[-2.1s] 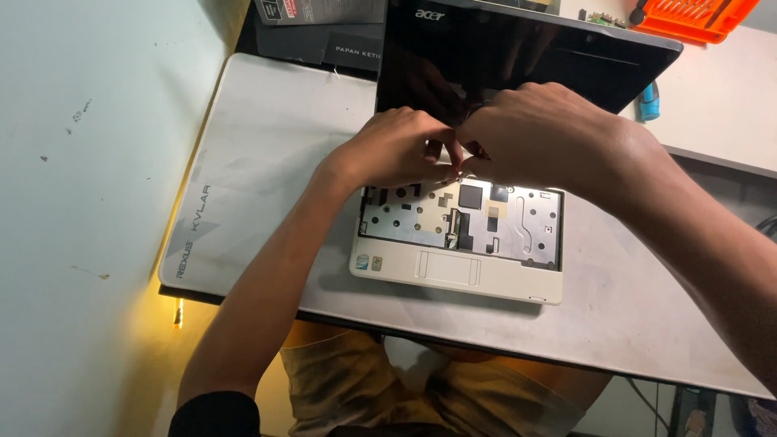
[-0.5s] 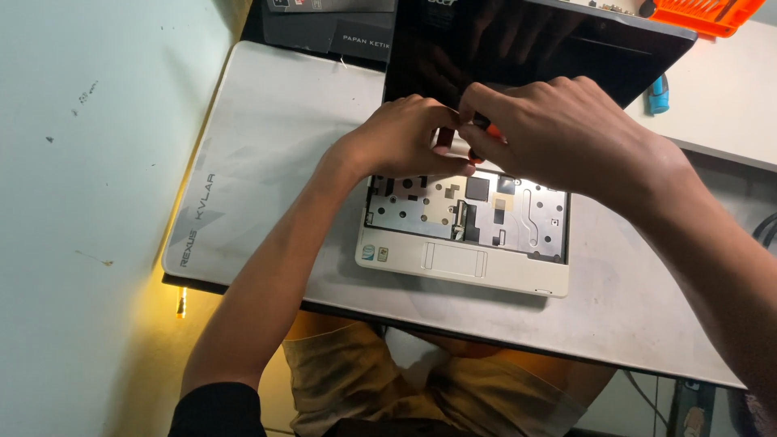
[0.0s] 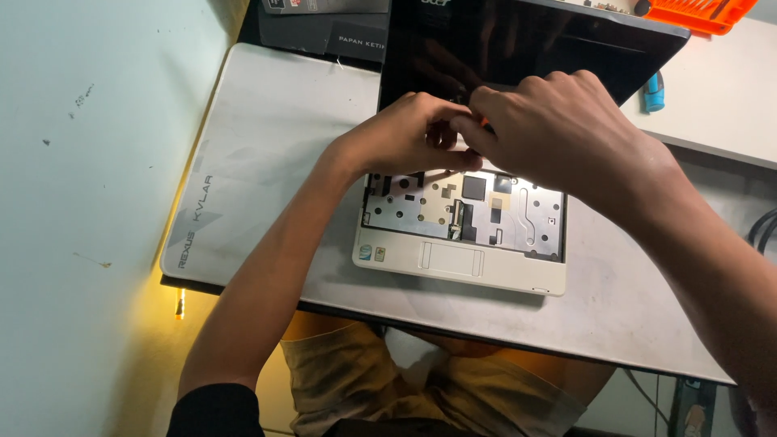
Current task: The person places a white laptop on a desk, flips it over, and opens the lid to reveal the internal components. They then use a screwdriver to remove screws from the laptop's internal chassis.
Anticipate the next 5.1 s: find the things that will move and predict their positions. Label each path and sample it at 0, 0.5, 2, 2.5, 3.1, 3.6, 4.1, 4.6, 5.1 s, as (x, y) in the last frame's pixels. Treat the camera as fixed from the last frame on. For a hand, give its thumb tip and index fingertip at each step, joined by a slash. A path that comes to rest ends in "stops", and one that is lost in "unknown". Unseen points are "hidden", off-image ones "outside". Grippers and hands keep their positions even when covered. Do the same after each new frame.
orange and black screwdriver: (483, 126) (469, 125) (483, 129) (479, 137) (478, 126) (481, 131) (486, 128) (487, 124) (501, 131)
left hand: (477, 167)/(477, 155) (467, 158)/(448, 165) (481, 167)/(463, 171) (463, 160)/(447, 170) (482, 169)/(452, 162) (463, 161)/(463, 157) (483, 165)/(464, 160) (476, 166)/(481, 151) (485, 163)/(482, 149)
right hand: (455, 119)/(505, 131) (450, 120)/(490, 128) (448, 130)/(495, 123) (465, 141)/(461, 120) (449, 125)/(490, 124) (478, 139)/(492, 129) (464, 124)/(493, 122) (477, 138)/(499, 120) (494, 120)/(501, 115)

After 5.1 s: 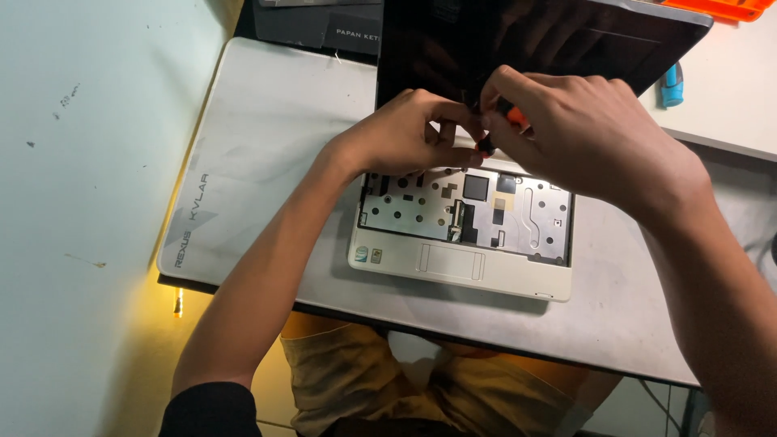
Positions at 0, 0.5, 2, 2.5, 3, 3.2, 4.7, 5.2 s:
orange and black screwdriver: (503, 129) (499, 135) (522, 180) (523, 223) stops
phone in a dark illustrated case: (697, 414) (697, 414) (697, 414) (697, 414) (717, 409) (716, 401) (714, 418) (714, 418)
left hand: (483, 163)/(481, 149) (458, 172)/(470, 166) (463, 179)/(474, 170) (422, 165)/(430, 164) (409, 165)/(413, 165) (420, 165)/(421, 170) (515, 165)/(493, 170) (472, 149)/(448, 156)
right hand: (492, 119)/(501, 113) (459, 133)/(498, 103) (509, 191)/(535, 172) (577, 266)/(599, 227) (710, 388)/(745, 401) (690, 375)/(725, 395) unknown

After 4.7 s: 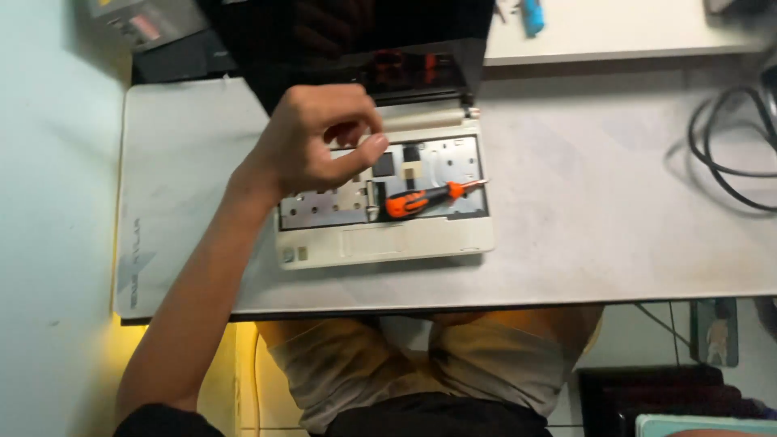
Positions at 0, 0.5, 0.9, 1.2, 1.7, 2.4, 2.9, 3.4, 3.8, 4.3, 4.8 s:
orange and black screwdriver: (431, 198) (431, 198) (431, 198) (422, 198) (374, 89) (363, 139) (363, 140) (368, 152) (350, 173) (370, 162) (372, 161)
small metal screwdriver bit: (484, 181) (484, 181) (484, 181) (446, 171) (380, 153) hidden hidden hidden hidden hidden hidden
left hand: (386, 140)/(371, 149) (358, 134)/(343, 146) (355, 132)/(341, 145) (357, 148)/(351, 155) (343, 166)/(346, 163) (357, 184)/(351, 191) (359, 184)/(350, 192) (358, 189)/(356, 190) (343, 192)/(329, 195) (356, 192)/(350, 199) (356, 192)/(354, 195)

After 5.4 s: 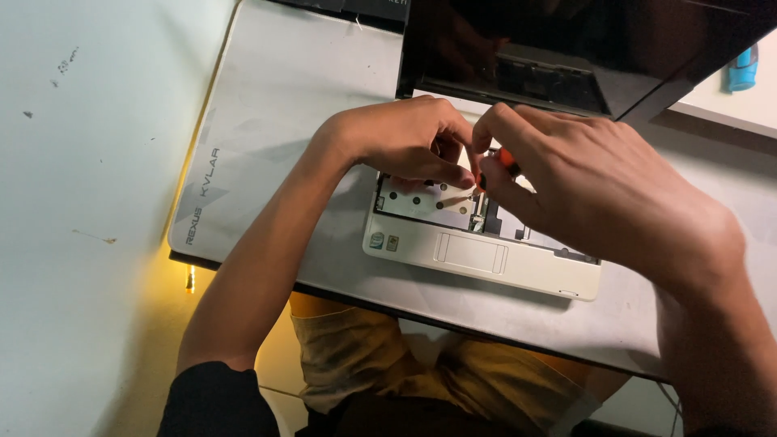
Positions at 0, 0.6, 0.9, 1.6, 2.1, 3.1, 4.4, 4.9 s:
orange and black screwdriver: (499, 164) (498, 166) (500, 169) (564, 179) (591, 210) (593, 213) (568, 204) (572, 202)
left hand: (473, 185)/(473, 191) (469, 177)/(467, 183) (478, 181)/(467, 181) (493, 193)/(484, 199) (537, 188)/(509, 205) (547, 186)/(528, 204) (524, 142)/(511, 174) (529, 139)/(513, 173)
right hand: (484, 171)/(521, 160) (482, 175)/(511, 164) (484, 173)/(502, 154) (554, 195)/(575, 174) (592, 232)/(583, 200) (587, 214)/(580, 223) unknown

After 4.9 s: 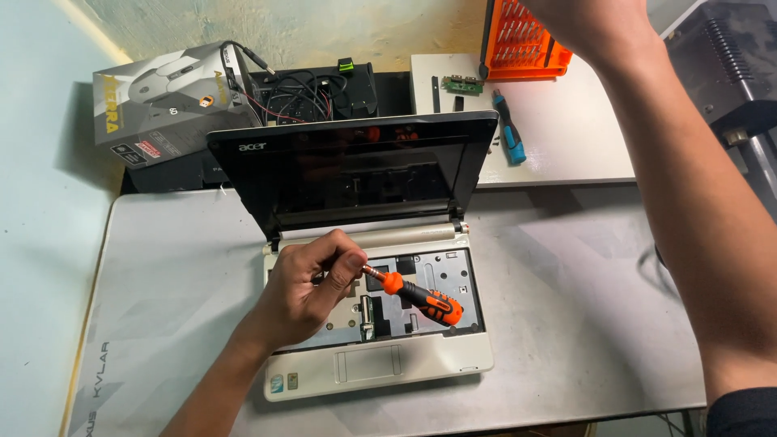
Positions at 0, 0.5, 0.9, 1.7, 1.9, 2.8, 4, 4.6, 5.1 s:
orange and black screwdriver: (416, 295) (400, 285) (313, 272) (317, 295) (349, 271) (381, 278) (405, 257) (350, 267) (355, 260)
small metal screwdriver bit: hidden hidden hidden hidden hidden hidden hidden (424, 231) (394, 245)
left hand: (360, 256)/(362, 285) (343, 248)/(342, 274) (242, 219)/(243, 240) (266, 237)/(265, 259) (301, 231)/(300, 249) (247, 248)/(248, 270) (386, 244)/(393, 231) (385, 257)/(395, 245) (388, 257)/(389, 250)

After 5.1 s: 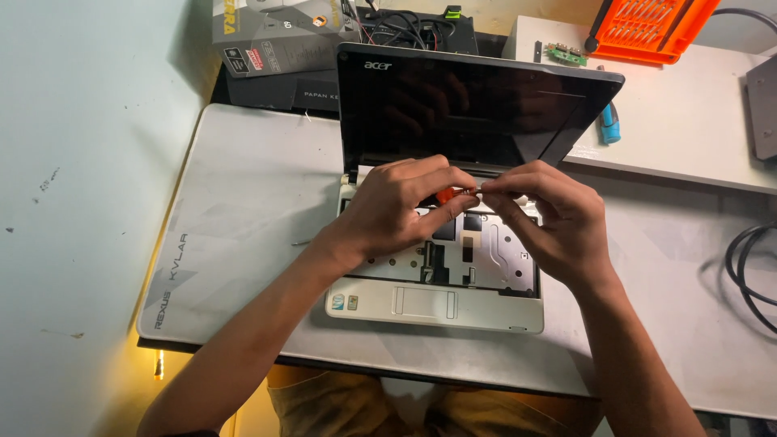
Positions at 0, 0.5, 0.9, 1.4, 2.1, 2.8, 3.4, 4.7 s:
orange and black screwdriver: (439, 198) (434, 203) (433, 205) (459, 197) (474, 222) (472, 223) (439, 220) (427, 218)
small metal screwdriver bit: (477, 192) (476, 205) (473, 204) (440, 147) (431, 245) hidden hidden hidden
left hand: (474, 200)/(475, 194) (469, 207)/(481, 202) (476, 213)/(484, 208) (466, 181)/(462, 168) (427, 250)/(434, 245) (426, 250)/(435, 246) (419, 263)/(423, 255) (416, 240)/(413, 246)
right hand: (485, 199)/(484, 184) (488, 209)/(481, 206) (481, 211)/(478, 205) (471, 222)/(454, 179) (467, 216)/(468, 211) (465, 218)/(466, 209) (427, 234)/(450, 228) (402, 234)/(435, 217)

